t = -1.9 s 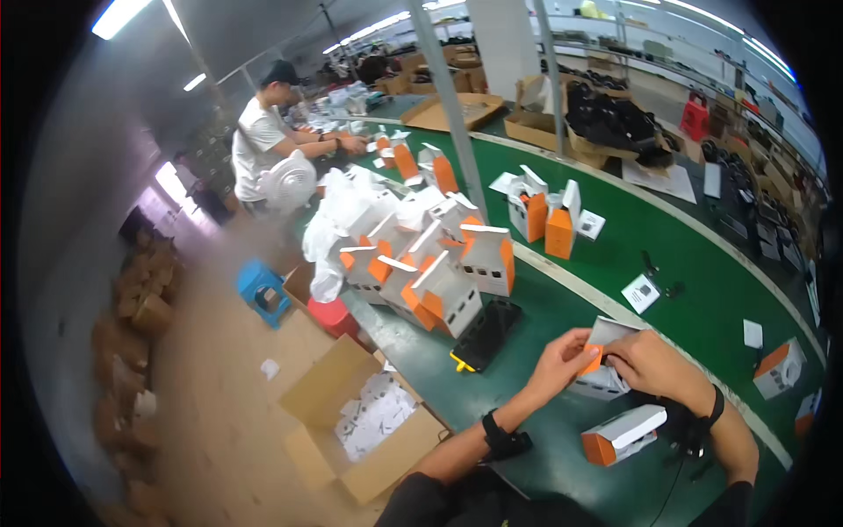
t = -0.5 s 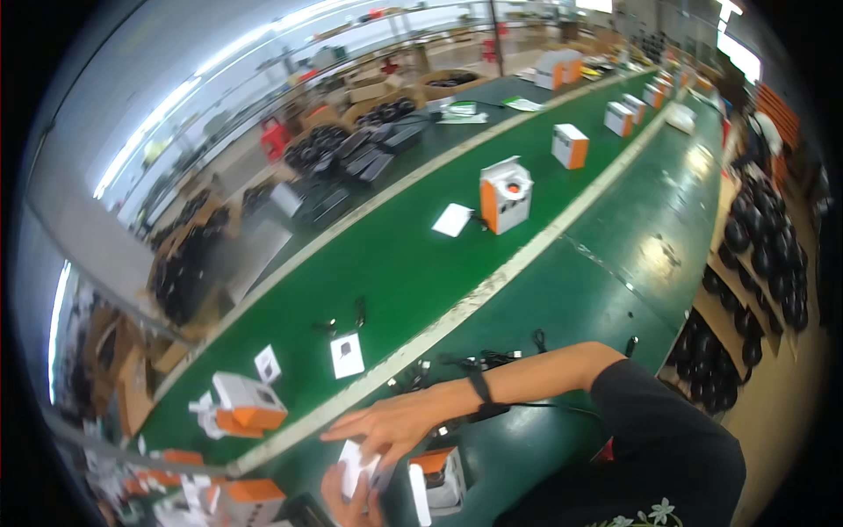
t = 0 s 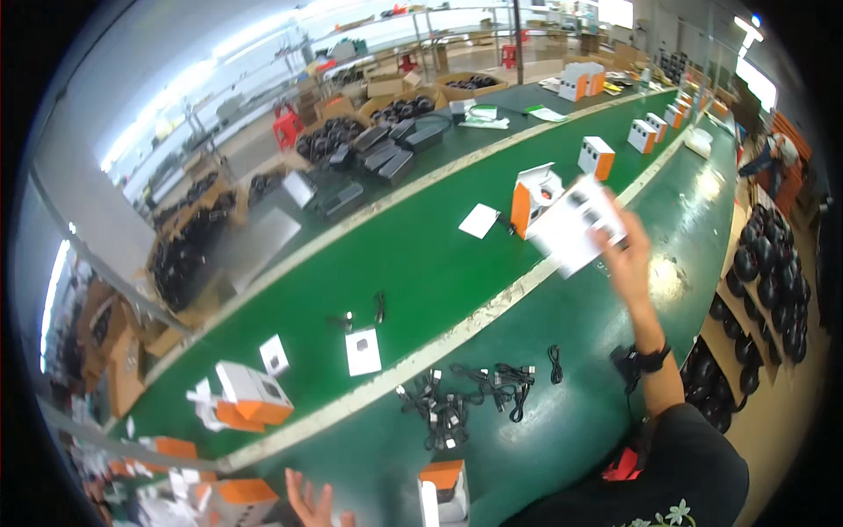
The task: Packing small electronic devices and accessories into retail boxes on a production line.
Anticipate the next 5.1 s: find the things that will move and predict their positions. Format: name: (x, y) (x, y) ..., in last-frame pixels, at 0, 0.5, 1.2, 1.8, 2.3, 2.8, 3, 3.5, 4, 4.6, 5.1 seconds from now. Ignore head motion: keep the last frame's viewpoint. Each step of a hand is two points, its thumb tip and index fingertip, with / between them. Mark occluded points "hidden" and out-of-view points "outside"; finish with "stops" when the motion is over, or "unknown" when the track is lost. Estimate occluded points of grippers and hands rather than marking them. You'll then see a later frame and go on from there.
white and orange retail box: (576, 227) (571, 170) stops
white and orange retail box: (533, 200) (540, 192) (368, 475) outside outside outside outside outside outside stops
white instruction leaflet: (478, 220) (478, 220) (478, 220) (488, 214) (407, 318) (429, 316) (374, 320) (365, 403) outside hidden hidden
white instruction leaflet: (362, 352) (362, 352) (362, 352) (362, 352) (362, 352) (430, 318) (378, 321) (373, 397) outside hidden hidden
white instruction leaflet: (274, 354) (274, 354) (274, 354) (274, 354) (274, 354) (274, 354) (274, 354) (268, 429) outside hidden hidden
left hand: (354, 507)/(329, 481) (377, 499)/(355, 481) (397, 480)/(340, 463) (393, 500)/(367, 490) outside/(354, 526) (395, 520)/(365, 516) (396, 520)/(371, 517) outside/(364, 518) outside outside outside
right hand: (591, 237)/(602, 204) (556, 215)/(559, 167) (404, 472)/(362, 440) (488, 229)/(497, 209) (430, 318)/(416, 313) (440, 319)/(441, 300) (384, 320)/(382, 303) (359, 313)/(352, 307) outside outside (556, 266)/(549, 245)

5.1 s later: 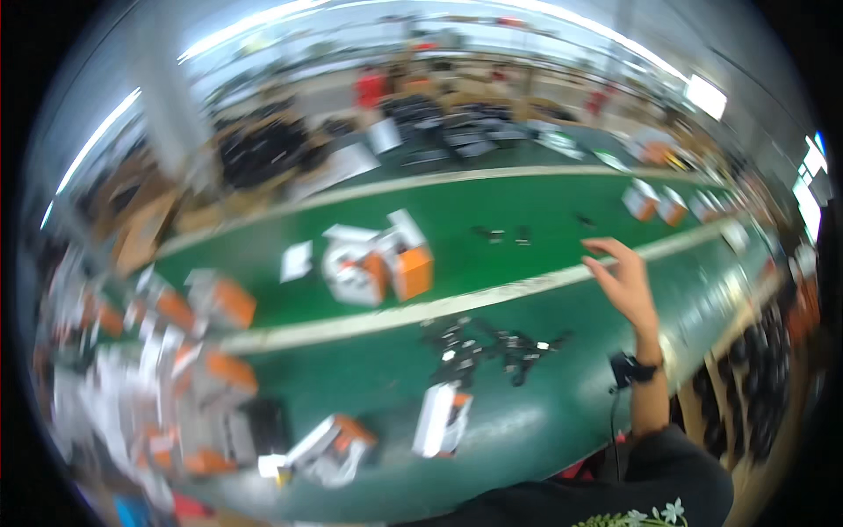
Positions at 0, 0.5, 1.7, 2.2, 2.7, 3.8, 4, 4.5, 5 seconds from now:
white and orange retail box: (332, 451) (332, 451) (328, 463) (317, 466) (308, 469) (623, 191) (639, 224) (621, 221) (621, 221)
white and orange retail box: (353, 270) (353, 270) (353, 270) (353, 270) (353, 270) (353, 270) (470, 241) (390, 332) (354, 413)
black USB cable: (585, 221) (580, 239) (329, 457) hidden hidden hidden hidden hidden hidden
black USB cable: (523, 236) (523, 236) (523, 236) (523, 236) (523, 236) (523, 236) (523, 236) (583, 223) (539, 256)
left hand: (272, 522)/(262, 525) (370, 498)/(265, 441) (332, 464)/(290, 450) (329, 450)/(299, 428) (342, 474)/(326, 456) (424, 299)/(403, 229) (451, 283)/(430, 225) (392, 367)/(363, 328) (363, 422)/(323, 401)
right hand: (592, 261)/(591, 245) (575, 247)/(585, 232) (362, 444)/(350, 436) (385, 448)/(351, 439) (358, 454)/(356, 437) (614, 233)/(627, 208) (627, 239)/(640, 227) (585, 251)/(582, 241) (579, 233)/(577, 220)

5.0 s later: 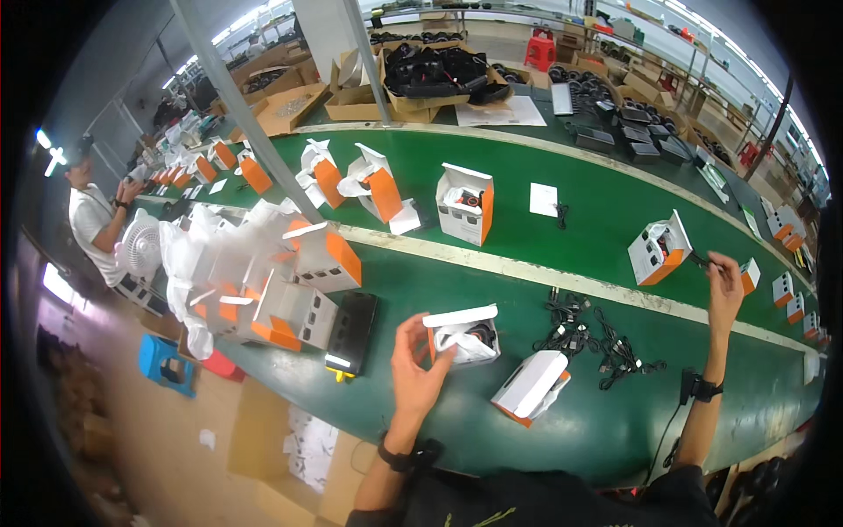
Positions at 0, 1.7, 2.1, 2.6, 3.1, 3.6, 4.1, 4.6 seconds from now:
white and orange retail box: (464, 337) (461, 338) (468, 329) (689, 253) (764, 270) (778, 302) stops
white and orange retail box: (659, 250) (659, 250) (659, 250) (659, 250) (659, 250) (659, 250) (744, 257) (506, 327)
black USB cable: (671, 241) (671, 241) (671, 241) (671, 241) (671, 241) (740, 285) hidden hidden
left hand: (460, 350)/(433, 316) (463, 361)/(464, 336) (459, 361)/(473, 343) (437, 338)/(433, 305) (434, 346)/(436, 320) (433, 351)/(434, 328) (427, 358)/(423, 332) (506, 390)/(426, 280)
right hand: (715, 269)/(718, 255) (517, 354)/(506, 342) (502, 353)/(496, 337) (642, 299)/(651, 250) (742, 289)/(758, 276) (736, 295)/(737, 290) (712, 274)/(720, 278) (556, 359)/(544, 299)

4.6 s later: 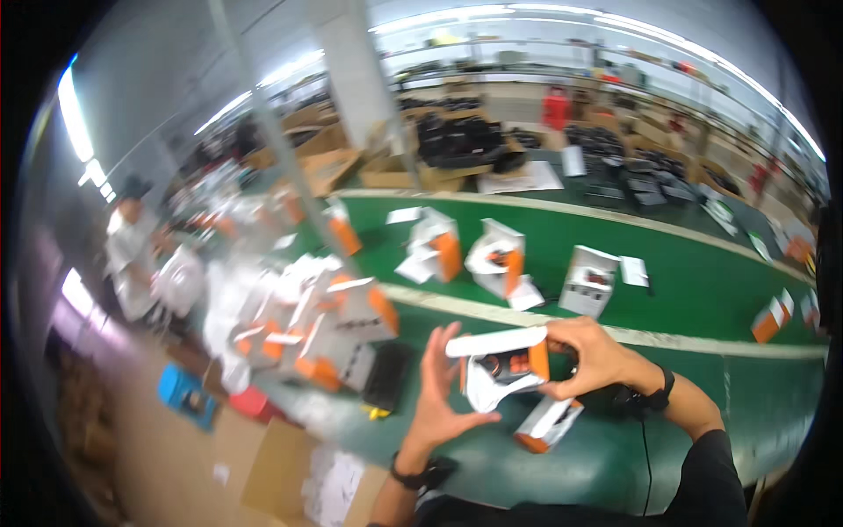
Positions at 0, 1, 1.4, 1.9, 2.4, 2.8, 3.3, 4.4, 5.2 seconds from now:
white and orange retail box: (503, 365) (444, 402) (438, 397) (432, 389) (426, 390) (420, 394) (415, 388) (735, 295) (735, 295)
white and orange retail box: (497, 260) (497, 260) (497, 260) (497, 260) (497, 260) (497, 260) (497, 260) (550, 274) (584, 255)
white instruction leaflet: (524, 294) (524, 294) (524, 294) (524, 294) (524, 294) (524, 294) (524, 294) (524, 294) (606, 287)
left hand: (506, 418)/(439, 330) (452, 413)/(410, 394) (444, 419)/(412, 388) (438, 410)/(409, 386) (433, 398)/(418, 378) (436, 424)/(424, 398) (426, 423)/(425, 399) (541, 311)/(532, 254) (599, 325)/(612, 308)
right hand: (544, 387)/(532, 340) (482, 405)/(477, 398) (471, 405)/(464, 397) (464, 406)/(455, 393) (483, 406)/(469, 399) (474, 407)/(471, 390) (454, 407)/(439, 391) (690, 288)/(701, 275) (706, 294)/(705, 296)

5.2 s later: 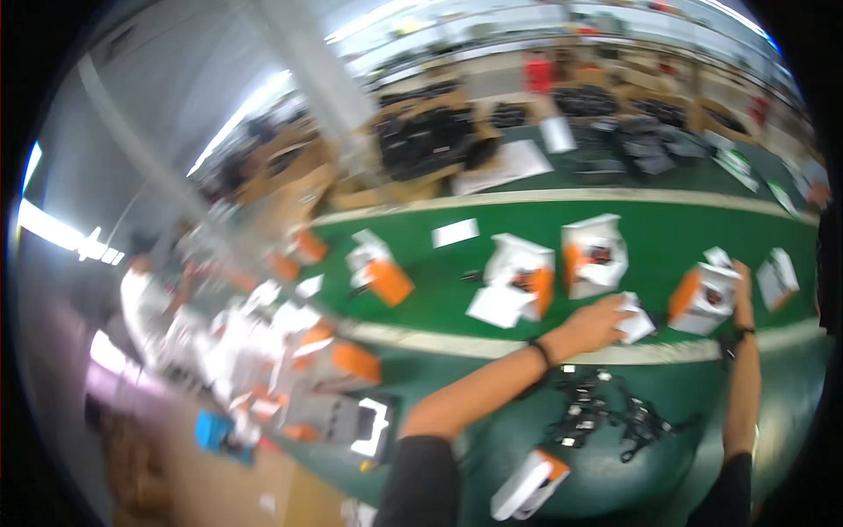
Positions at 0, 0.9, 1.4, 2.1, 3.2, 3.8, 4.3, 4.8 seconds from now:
white and orange retail box: (703, 298) (703, 298) (703, 298) (703, 298) hidden (456, 452) (453, 443) (450, 446)
white instruction leaflet: (634, 320) (582, 461) outside hidden hidden hidden hidden hidden
white instruction leaflet: (717, 258) (736, 264) hidden hidden hidden hidden hidden hidden
black USB cable: hidden hidden (709, 395) (683, 374) hidden (565, 420) (501, 439) (446, 450)
left hand: (622, 338)/(635, 315) (373, 430)/(371, 417) outside (352, 410)/(350, 402) outside/(422, 488) (478, 478)/(436, 452) (450, 461)/(424, 445) (444, 457)/(421, 443)
right hand: (730, 265)/(729, 267) (726, 275)/(726, 265) (676, 459)/(686, 431) (675, 412)/(661, 399) unknown

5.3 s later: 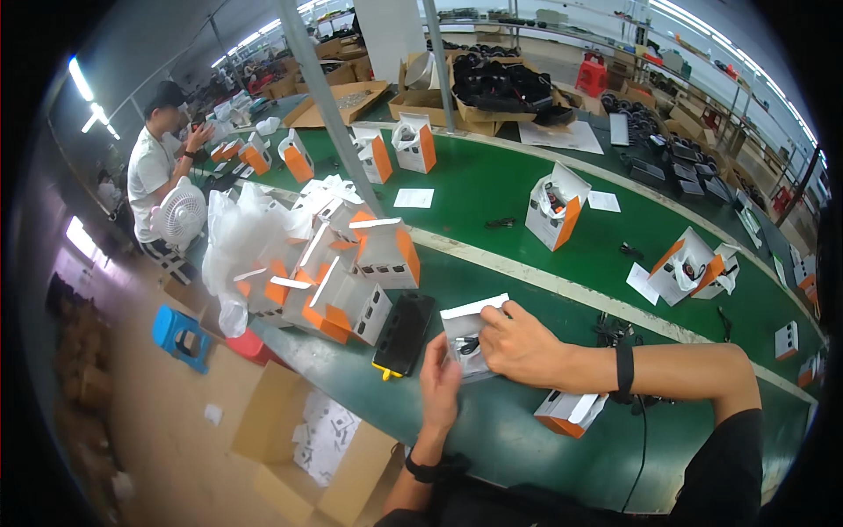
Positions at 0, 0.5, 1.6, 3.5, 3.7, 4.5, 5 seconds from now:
white and orange retail box: (472, 339) (478, 341) (545, 347) (780, 330) stops
white and orange retail box: (718, 273) (718, 273) (718, 273) (438, 248) (473, 327) (495, 375) (486, 359)
black USB cable: (724, 323) (724, 323) (724, 323) (739, 334) (735, 334) (702, 382) (503, 371)
left hand: (470, 359)/(455, 333) (471, 340)/(463, 316) (468, 361)/(481, 336) (405, 353)/(359, 316) (432, 363)/(418, 333) (496, 401)/(471, 352) (490, 365)/(465, 338)
right hand: (502, 355)/(503, 343) (524, 362)/(514, 338) (526, 348)/(521, 325) (743, 338)/(752, 328) (741, 343)/(744, 335) (707, 391)/(708, 380) (539, 393)/(532, 375)

